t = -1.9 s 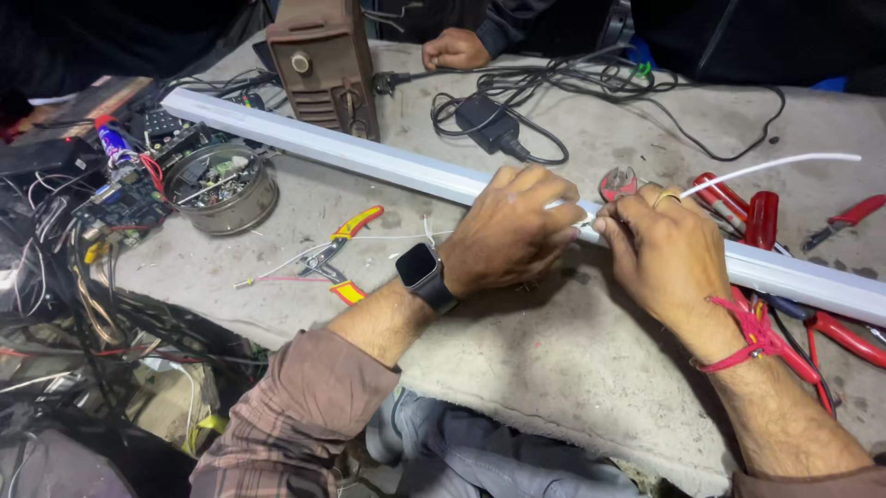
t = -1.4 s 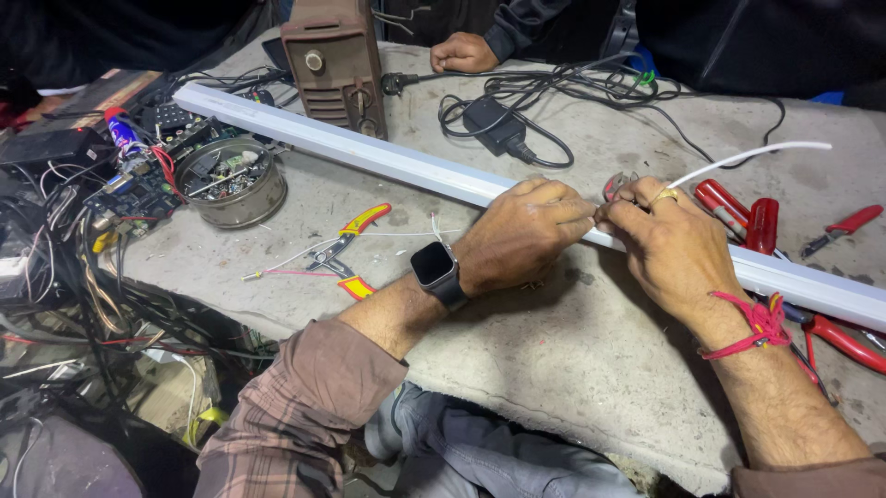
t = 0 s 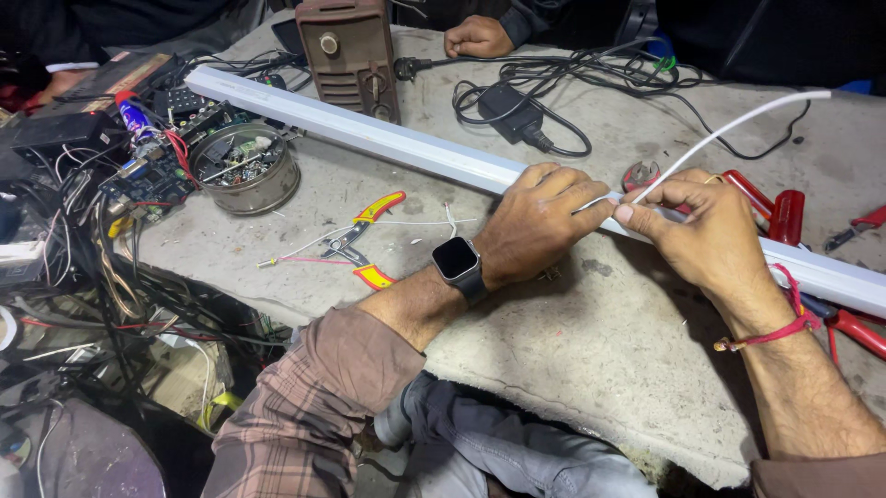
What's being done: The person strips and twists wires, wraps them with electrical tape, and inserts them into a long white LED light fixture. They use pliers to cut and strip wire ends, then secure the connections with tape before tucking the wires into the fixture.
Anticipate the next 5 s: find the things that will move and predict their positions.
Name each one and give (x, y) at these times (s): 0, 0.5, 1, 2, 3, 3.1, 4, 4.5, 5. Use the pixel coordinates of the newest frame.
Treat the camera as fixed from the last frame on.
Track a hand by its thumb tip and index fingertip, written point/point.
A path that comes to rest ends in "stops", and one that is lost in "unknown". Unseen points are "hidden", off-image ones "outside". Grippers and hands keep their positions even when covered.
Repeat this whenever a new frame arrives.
white two-core cable: (713, 136) (686, 121) (670, 136) (689, 136) (639, 216) (637, 216) (625, 213) (643, 215) (638, 212)
long white LED light fixture: (485, 170) (488, 175) (499, 181) (473, 171) (484, 182) (484, 181) (482, 179) (493, 180) (499, 180)
left hand: (592, 222)/(609, 203) (586, 223)/(615, 203) (589, 220)/(605, 207) (594, 238)/(589, 183) (570, 226)/(606, 214) (573, 225)/(604, 214) (597, 238)/(598, 186) (603, 238)/(603, 192) (613, 237)/(626, 207)
right hand: (621, 216)/(631, 202) (620, 216)/(629, 208) (622, 214)/(627, 209) (625, 221)/(622, 208) (637, 223)/(643, 216) (638, 226)/(642, 215) (631, 224)/(627, 210) (649, 219)/(653, 201) (645, 224)/(646, 198)

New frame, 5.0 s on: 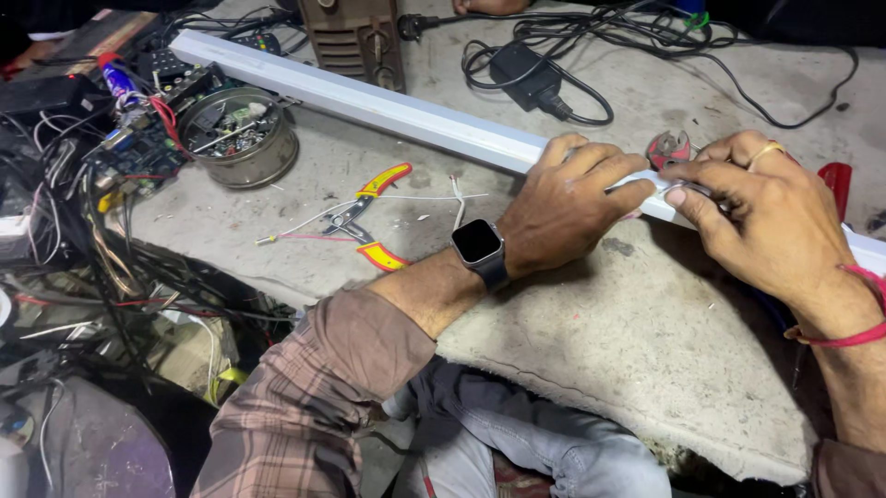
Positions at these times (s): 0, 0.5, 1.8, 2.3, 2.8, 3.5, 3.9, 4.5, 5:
white two-core cable: (667, 185) (723, 141) stops
left hand: (638, 214)/(655, 180) (664, 216)/(656, 156) (647, 213)/(655, 162) (647, 219)/(654, 167) (656, 219)/(653, 170) (637, 226)/(658, 168) (626, 195)/(656, 165) (630, 213)/(658, 163) (627, 220)/(655, 163)
right hand: (674, 199)/(676, 170) (706, 224)/(757, 177) (670, 232)/(704, 185) (659, 234)/(698, 190) (655, 237)/(692, 187) (661, 239)/(693, 184) (662, 240)/(695, 187) outside/(857, 77) (880, 190)/(755, 159)

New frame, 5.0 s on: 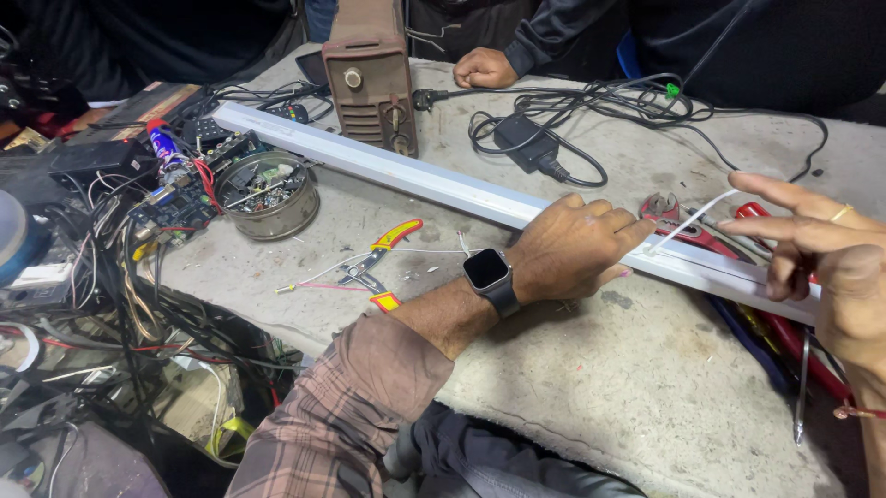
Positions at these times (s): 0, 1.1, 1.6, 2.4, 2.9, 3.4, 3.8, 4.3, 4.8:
left hand: (624, 277)/(647, 224) (647, 287)/(648, 222) (653, 273)/(647, 222) (652, 277)/(647, 220) (629, 258)/(647, 217) (631, 259)/(647, 218) (626, 242)/(646, 213) (625, 242)/(649, 209) (650, 284)/(649, 222)
right hand: (843, 258)/(736, 225) (801, 314)/(733, 286) (671, 342)/(653, 332) (714, 323)/(705, 311) (610, 350)/(644, 357) (601, 355)/(622, 354) (707, 330)/(674, 325) (596, 377)/(642, 369) (600, 381)/(659, 374)

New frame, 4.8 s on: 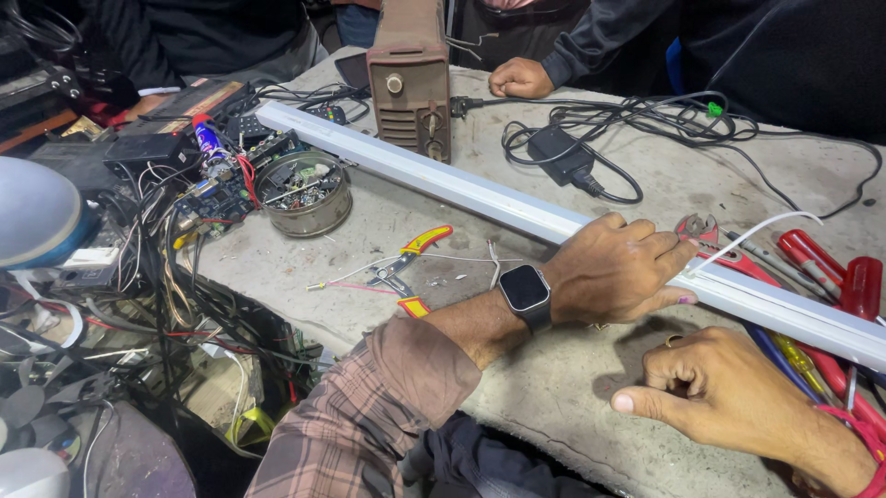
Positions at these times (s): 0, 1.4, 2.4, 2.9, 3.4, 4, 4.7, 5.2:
red and yellow wire stripper: (399, 268) (399, 268) (399, 268) (399, 268) (399, 268) (407, 275) (644, 167) outside
white two-core cable: (748, 234) (748, 234) (748, 234) hidden hidden (872, 138) (861, 130) (816, 142)
long white LED light fixture: (541, 221) (543, 224) (572, 228) stops
left hand: (686, 310)/(687, 246) (691, 303)/(681, 255) (830, 235)/(836, 204) (847, 232)/(805, 213) (874, 183)/(848, 179) (811, 173)/(826, 155) (779, 175)/(803, 168) (768, 175)/(794, 189)
right hand: (627, 407)/(689, 404) (712, 429)/(689, 323) (708, 421)/(789, 400) outside (818, 347)/(860, 337) (459, 328)/(408, 223) (623, 278)/(646, 116) (842, 300)/(884, 190)

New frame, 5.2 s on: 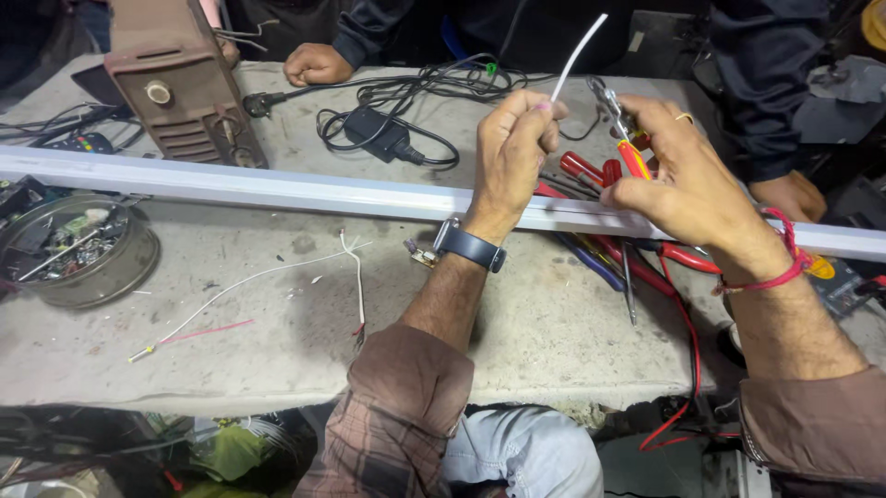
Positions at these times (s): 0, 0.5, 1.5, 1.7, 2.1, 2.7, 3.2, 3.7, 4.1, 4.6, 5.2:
red and yellow wire stripper: (626, 141) (613, 144) (606, 159) (601, 158) (597, 154) (599, 145) (607, 146) (592, 135) (579, 118) (597, 108) (612, 94)
white two-core cable: (565, 76) (578, 68) (582, 85) (580, 84) (576, 81) (577, 84) (567, 99) (554, 93) (538, 87) (538, 55) (552, 54)
left hand: (541, 109)/(561, 117) (555, 93)/(572, 96) (553, 107)/(564, 116) (553, 105)/(565, 117) (548, 103)/(560, 120) (550, 100)/(565, 113) (602, 135)/(559, 134) (587, 124)/(523, 143) (571, 115)/(504, 138) (515, 79)/(529, 87) (531, 77)/(540, 84)
right hand: (613, 195)/(613, 104) (603, 191)/(596, 111) (594, 204)/(607, 148) (589, 201)/(602, 146) (583, 199)/(588, 149) (601, 194)/(592, 161) (616, 184)/(606, 162) (581, 170)/(579, 143) (557, 142)/(570, 119) (583, 147)/(602, 64) (611, 161)/(573, 39)

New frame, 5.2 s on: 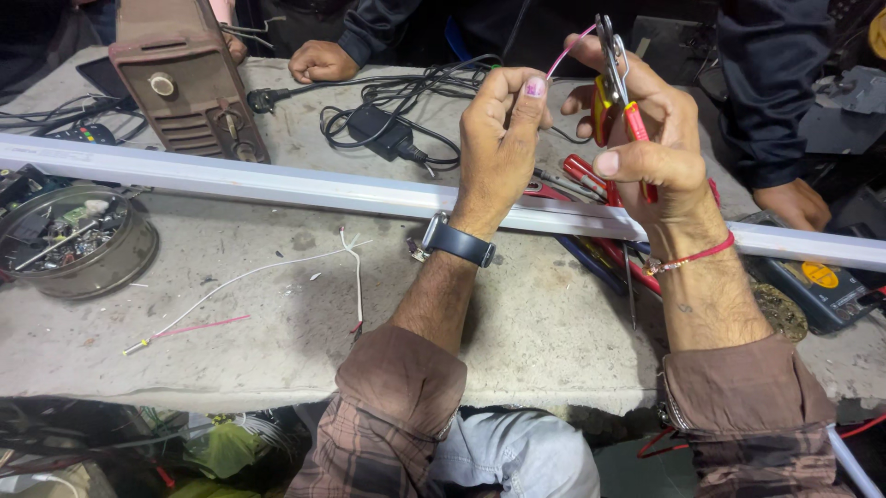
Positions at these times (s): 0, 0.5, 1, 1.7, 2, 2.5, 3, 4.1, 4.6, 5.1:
red and yellow wire stripper: (620, 102) (607, 122) (604, 130) (609, 128) (603, 134) (587, 156) (585, 161) (591, 154) stops
white two-core cable: (559, 59) (555, 59) (551, 69) (556, 69) (549, 66) (559, 72) (565, 60) (569, 76) (535, 100) (529, 103)
left hand: (538, 82)/(547, 90) (536, 79)/(548, 87) (528, 79)/(540, 84) (536, 81)/(547, 89) (524, 77)/(538, 84) (540, 78)/(547, 90) (544, 78)/(560, 76) (552, 84)/(574, 81) (596, 136)/(546, 125) (582, 140)/(530, 131)
right hand: (617, 171)/(582, 45) (600, 196)/(575, 66) (593, 195)/(572, 77) (593, 195)/(573, 75) (591, 196)/(571, 76) (571, 212)/(552, 97) (547, 199)/(579, 108) (562, 191)/(566, 99) (596, 208)/(557, 116) (585, 216)/(548, 123)

